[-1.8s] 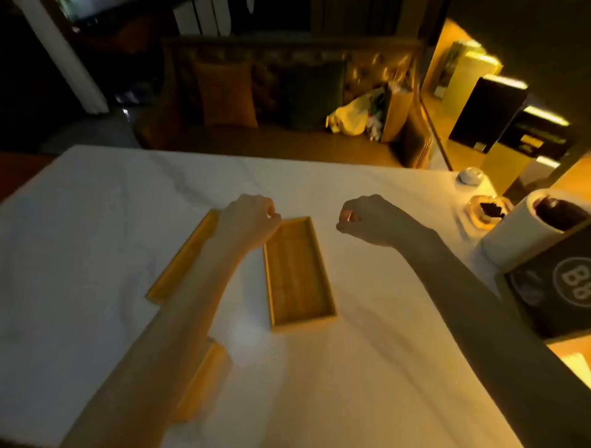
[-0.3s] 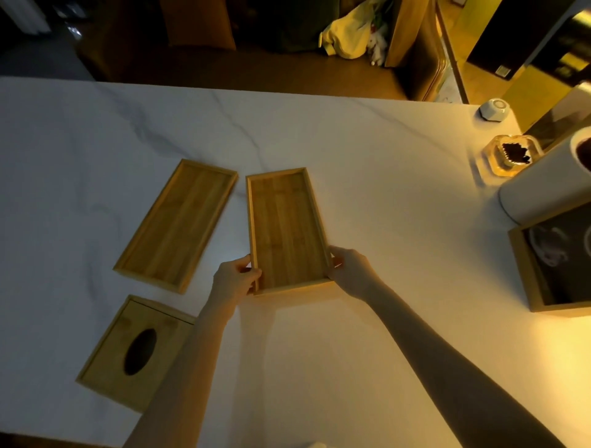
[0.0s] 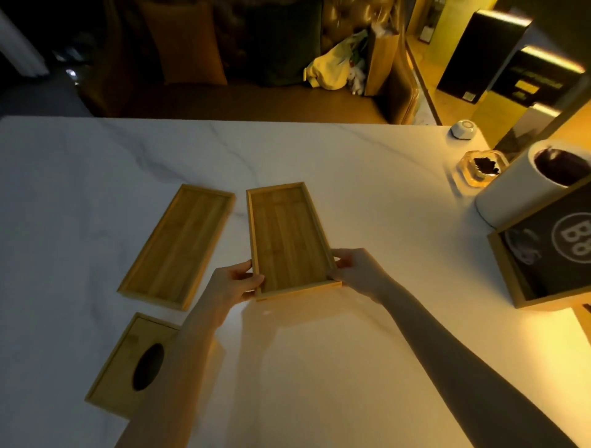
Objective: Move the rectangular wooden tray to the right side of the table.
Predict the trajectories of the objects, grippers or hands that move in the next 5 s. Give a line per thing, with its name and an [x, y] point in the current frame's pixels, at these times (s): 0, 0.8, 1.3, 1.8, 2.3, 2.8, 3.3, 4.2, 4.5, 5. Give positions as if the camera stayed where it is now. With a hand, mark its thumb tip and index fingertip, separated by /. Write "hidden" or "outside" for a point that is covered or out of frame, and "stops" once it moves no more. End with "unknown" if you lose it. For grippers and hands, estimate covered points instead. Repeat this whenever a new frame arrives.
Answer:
rectangular wooden tray: [289, 240] [424, 226] [461, 247] [456, 249] [457, 250] [455, 252] [460, 251] [456, 250] [456, 251] [460, 248]
left hand: [262, 277]/[262, 263] [390, 271]/[384, 247] [436, 280]/[425, 264] [435, 277]/[423, 262] [444, 282]/[436, 274] [445, 283]/[435, 278] [449, 295]/[439, 265] [454, 297]/[444, 268] [456, 297]/[445, 268] [433, 274]/[418, 288]
right hand: [325, 270]/[320, 253] [467, 285]/[462, 255] [509, 296]/[500, 275] [502, 294]/[498, 275] [503, 301]/[503, 284] [493, 328]/[498, 309] [483, 335]/[498, 307] [484, 332]/[498, 308] [495, 321]/[491, 313] [461, 268]/[459, 281]

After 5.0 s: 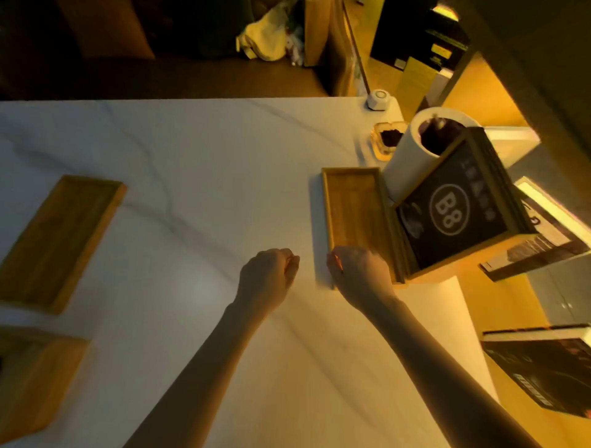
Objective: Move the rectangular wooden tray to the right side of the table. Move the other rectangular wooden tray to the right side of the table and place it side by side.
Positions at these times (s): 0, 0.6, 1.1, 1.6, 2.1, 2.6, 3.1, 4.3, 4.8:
rectangular wooden tray: [57, 240] [57, 240] [57, 240] [58, 240] [48, 221] [147, 198] [255, 210] [284, 221] [284, 221]
left hand: [299, 256]/[286, 272] [14, 237]/[20, 218] outside outside/[2, 255] outside [90, 233]/[95, 213] [212, 231]/[215, 226] [250, 246]/[246, 237] [250, 248]/[245, 238]
right hand: [327, 248]/[331, 261] [104, 222]/[123, 200] [49, 271]/[85, 236] [56, 275]/[87, 251] [52, 254]/[59, 226] [155, 235]/[167, 205] [282, 242]/[280, 221] [312, 252]/[309, 243] [310, 258]/[312, 238]

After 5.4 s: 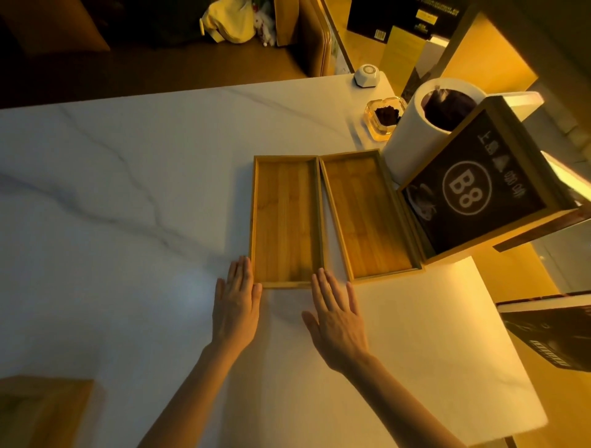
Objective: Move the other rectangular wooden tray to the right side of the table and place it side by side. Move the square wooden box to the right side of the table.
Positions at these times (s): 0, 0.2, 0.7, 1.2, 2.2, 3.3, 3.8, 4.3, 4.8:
rectangular wooden tray: [287, 221] [289, 221] [296, 223] stops
left hand: [260, 281]/[244, 257] [267, 283]/[249, 259] [276, 289]/[260, 262] [282, 289]/[265, 265] [283, 293]/[266, 264] [284, 293]/[267, 265] [149, 298]/[150, 315] outside outside
right hand: [303, 302]/[317, 279] [306, 302]/[322, 280] [320, 303]/[332, 276] [327, 305]/[337, 278] [349, 299]/[346, 266] [342, 290]/[345, 264] [230, 249]/[245, 255] outside/[17, 354] [11, 423]/[55, 385]

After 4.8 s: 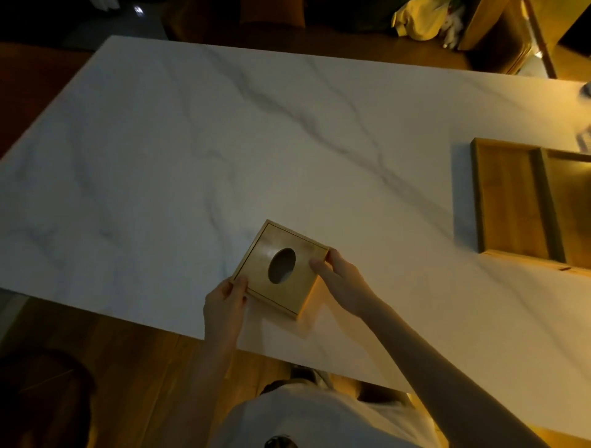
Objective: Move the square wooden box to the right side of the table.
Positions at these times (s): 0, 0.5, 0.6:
square wooden tissue box: [282, 267] [328, 229] [359, 222]
left hand: [246, 275]/[253, 292] [293, 226]/[308, 243] [329, 217]/[340, 239]
right hand: [311, 256]/[316, 249] [373, 221]/[372, 220] [412, 215]/[410, 214]

